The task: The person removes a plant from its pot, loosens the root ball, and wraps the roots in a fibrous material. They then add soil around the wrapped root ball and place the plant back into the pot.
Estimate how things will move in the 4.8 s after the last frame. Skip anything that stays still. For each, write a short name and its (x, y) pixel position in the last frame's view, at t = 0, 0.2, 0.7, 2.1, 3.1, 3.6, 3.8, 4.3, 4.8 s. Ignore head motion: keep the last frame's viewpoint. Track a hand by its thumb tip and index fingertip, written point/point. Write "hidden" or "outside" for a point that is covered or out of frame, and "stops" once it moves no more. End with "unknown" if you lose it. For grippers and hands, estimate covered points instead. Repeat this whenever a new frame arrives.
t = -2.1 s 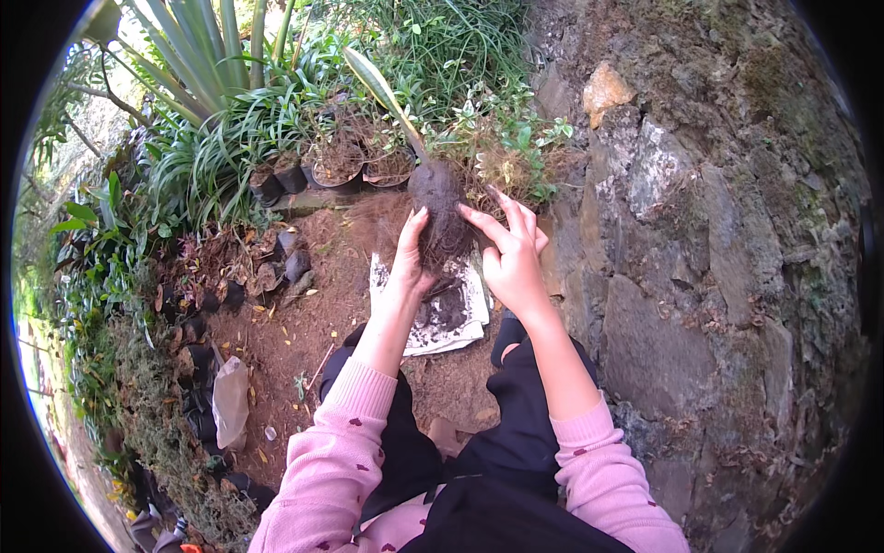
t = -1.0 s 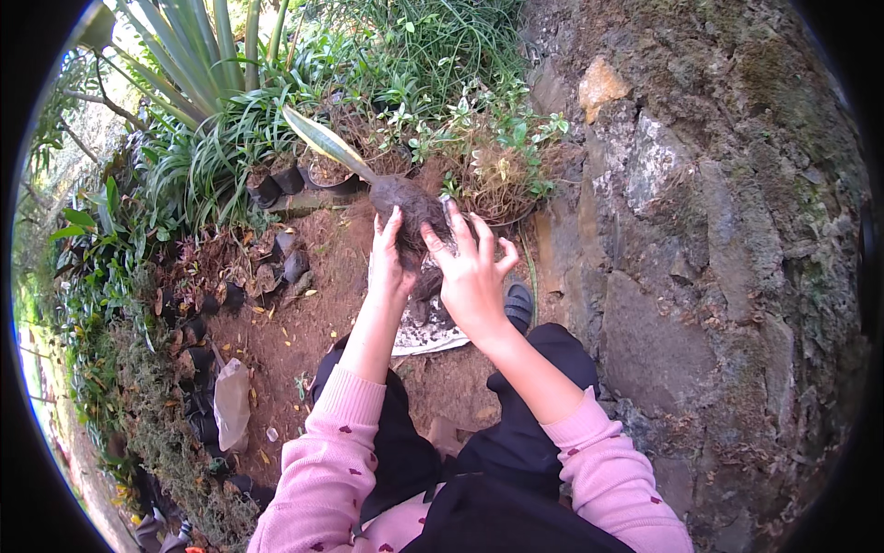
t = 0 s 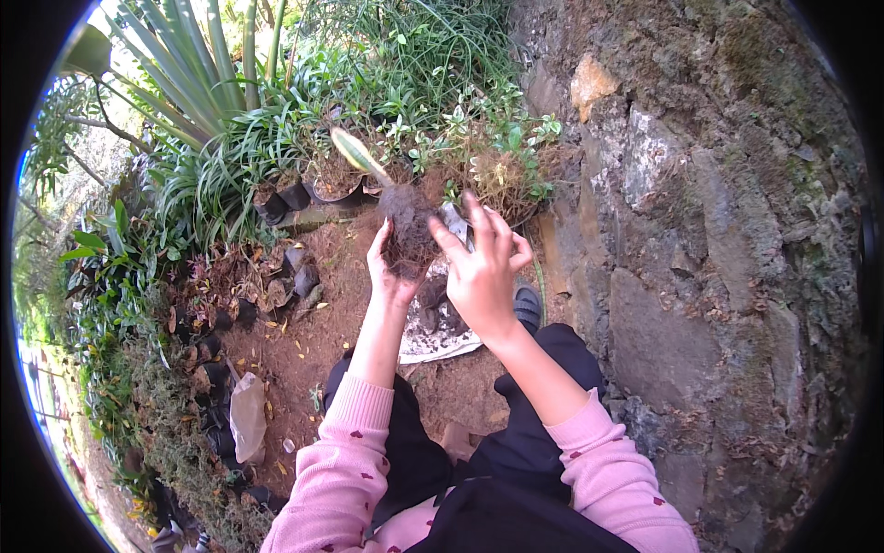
left hand: (382, 221)/(405, 206) (372, 224)/(396, 205) (366, 224)/(395, 199) (373, 220)/(401, 200) (395, 224)/(370, 205) (355, 226)/(410, 201) (349, 227)/(409, 203) (351, 224)/(412, 202) (350, 221)/(391, 201)
right hand: (459, 258)/(431, 231) (453, 260)/(424, 239) (443, 265)/(413, 250) (446, 258)/(420, 242) (463, 248)/(435, 216) (459, 254)/(420, 237) (460, 256)/(429, 245) (456, 263)/(426, 253) (445, 262)/(418, 246)

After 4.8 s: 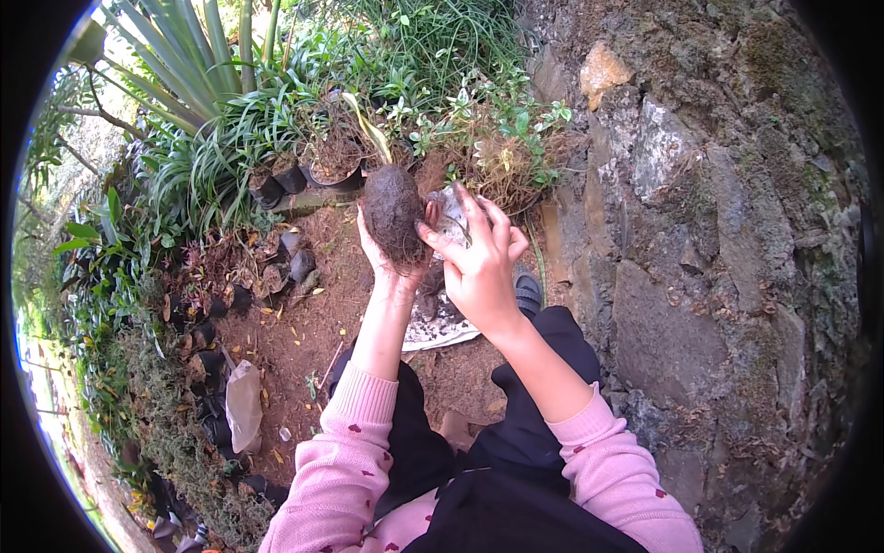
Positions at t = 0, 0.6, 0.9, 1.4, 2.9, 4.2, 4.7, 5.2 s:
snake plant with muddy root ball: (394, 212) (390, 212) (394, 214) (398, 212) (417, 207) (428, 205) (414, 207) (344, 199)
left hand: (352, 206)/(396, 185) (356, 207)/(387, 189) (361, 207)/(391, 191) (363, 206)/(399, 189) (397, 196)/(419, 187) (381, 202)/(407, 179) (387, 216)/(410, 193) (333, 184)/(337, 182)
right hand: (453, 251)/(426, 233) (443, 251)/(409, 235) (438, 256)/(406, 242) (454, 253)/(426, 237) (459, 248)/(431, 233) (430, 255)/(460, 194) (428, 252)/(459, 195) (467, 256)/(466, 239)

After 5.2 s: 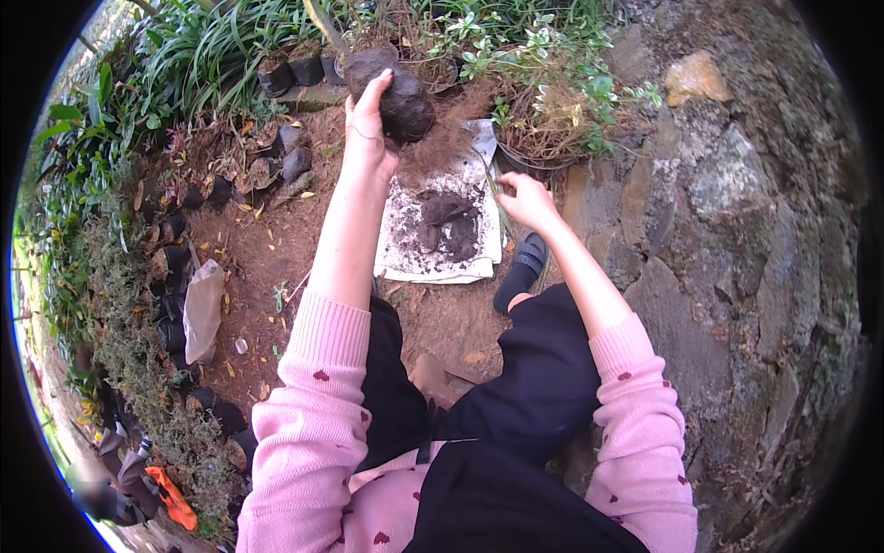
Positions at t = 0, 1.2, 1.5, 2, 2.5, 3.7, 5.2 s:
snake plant with muddy root ball: (389, 97) (351, 117) (372, 107) (382, 104) (387, 105) (365, 111) (352, 109)
clump of dark wet soil: (446, 221) (438, 223) (449, 225) (453, 228) (458, 236) (449, 227) (454, 239)
left hand: (384, 75)/(385, 75) (329, 94)/(349, 100) (348, 85)/(367, 90) (359, 81)/(376, 87) (360, 81)/(383, 86) (339, 85)/(366, 87) (328, 82)/(350, 83)
right hand: (496, 198)/(498, 180) (443, 229)/(437, 210) (453, 224)/(440, 200) (455, 235)/(446, 211) (456, 238)/(456, 218) (457, 242)/(463, 229) (467, 236)/(473, 228)

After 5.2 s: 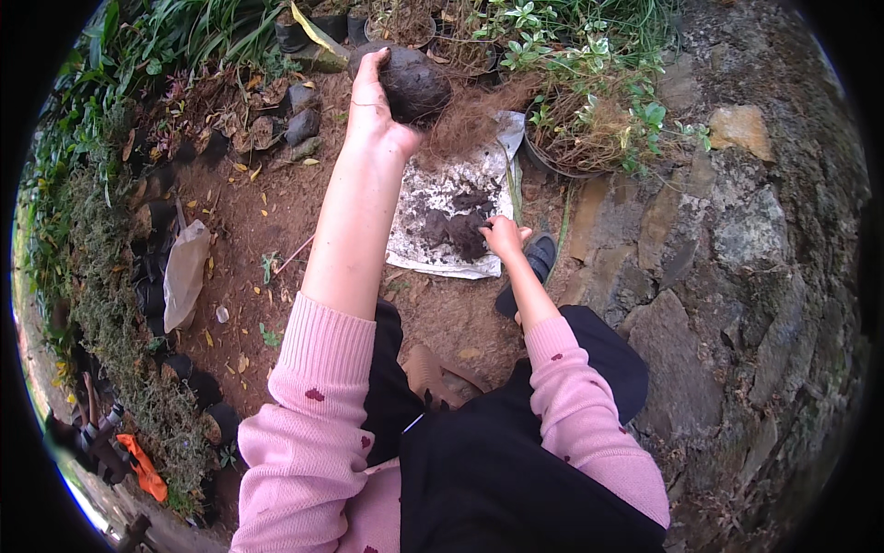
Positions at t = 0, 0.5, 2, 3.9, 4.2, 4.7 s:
snake plant with muddy root ball: (403, 83) (401, 79) (335, 99) (344, 99) (362, 89) (364, 86)
clump of dark wet soil: (467, 232) (471, 217) (465, 206) (478, 218) (474, 212) (481, 204)
left hand: (383, 46)/(406, 52) (377, 42)/(402, 48) (302, 74)/(330, 77) (303, 74)/(333, 72) (322, 63)/(350, 63) (324, 59)/(354, 60)
right hand: (480, 231)/(487, 223) (495, 210)/(503, 201) (432, 186)/(434, 179) (481, 233)/(491, 202) (479, 228)/(494, 205) (483, 211)/(496, 206)

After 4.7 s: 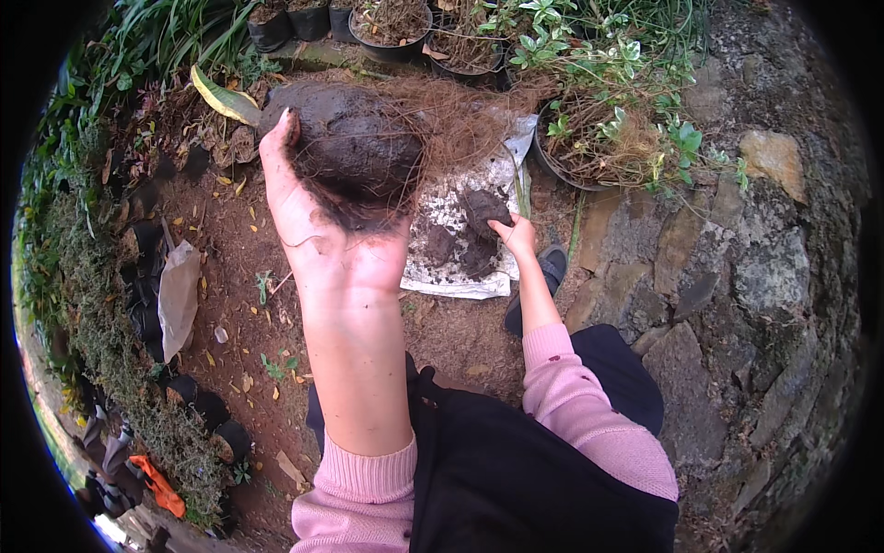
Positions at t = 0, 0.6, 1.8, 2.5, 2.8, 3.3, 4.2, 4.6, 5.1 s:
snake plant with muddy root ball: (345, 138) (340, 141) (375, 142) (358, 144) (367, 141) (368, 146) (324, 150) (304, 153) (342, 150)
clump of dark wet soil: (485, 213) (489, 220) (483, 233) (486, 231) (490, 234) (473, 229) (462, 234) stops
left hand: (282, 111)/(328, 96) (273, 116)/(320, 100) (312, 111)/(358, 98) (291, 118)/(338, 100) (304, 114)/(352, 95) (298, 119)/(348, 100) (254, 130)/(302, 111) (233, 134)/(282, 109) (261, 124)/(312, 99)
right hand: (488, 223)/(502, 215) (495, 232)/(515, 223) (480, 251)/(499, 231) (530, 254)/(530, 247) (490, 236)/(511, 230) (442, 254)/(458, 233) (587, 200)/(583, 192) (643, 263)/(652, 261) (671, 277)/(696, 261)

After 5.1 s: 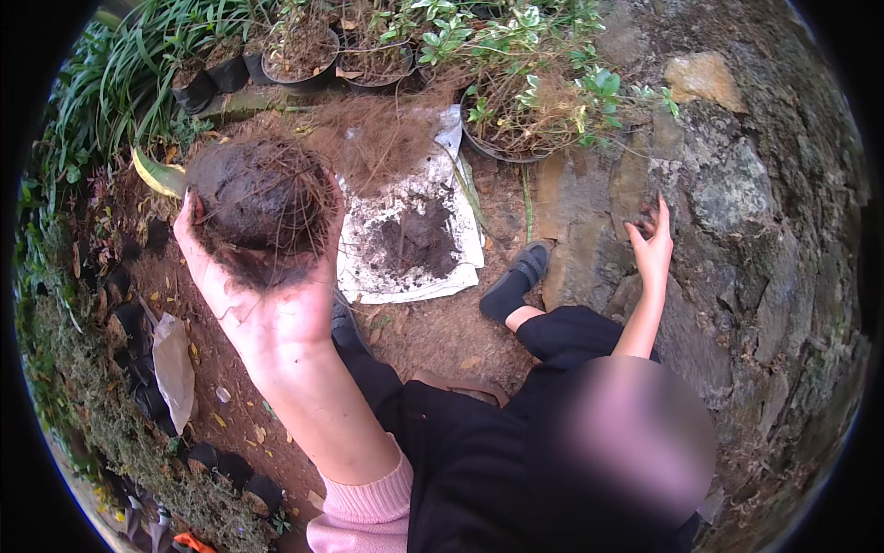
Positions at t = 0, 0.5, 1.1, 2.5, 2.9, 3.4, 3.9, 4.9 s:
snake plant with muddy root ball: (257, 194) (284, 198) (273, 182) (381, 150) (376, 159) (385, 145) (422, 147) (415, 140)
clump of dark wet soil: (416, 236) (416, 236) (416, 236) (408, 233) (407, 229) (428, 227) (425, 236) (433, 247)
left hand: (182, 193)/(223, 157) (216, 183)/(260, 149) (209, 161)/(250, 131) (354, 114)/(379, 118) (355, 118)/(373, 126) (360, 104)/(382, 109) (406, 105)/(417, 112) (394, 99)/(413, 105)
right hand: (630, 223)/(652, 200) (673, 148)/(668, 128) (704, 68)/(716, 35) (407, 246)/(412, 213) (414, 239)/(427, 218) (436, 239)/(440, 222) (432, 258)/(434, 231) (439, 251)/(448, 235)

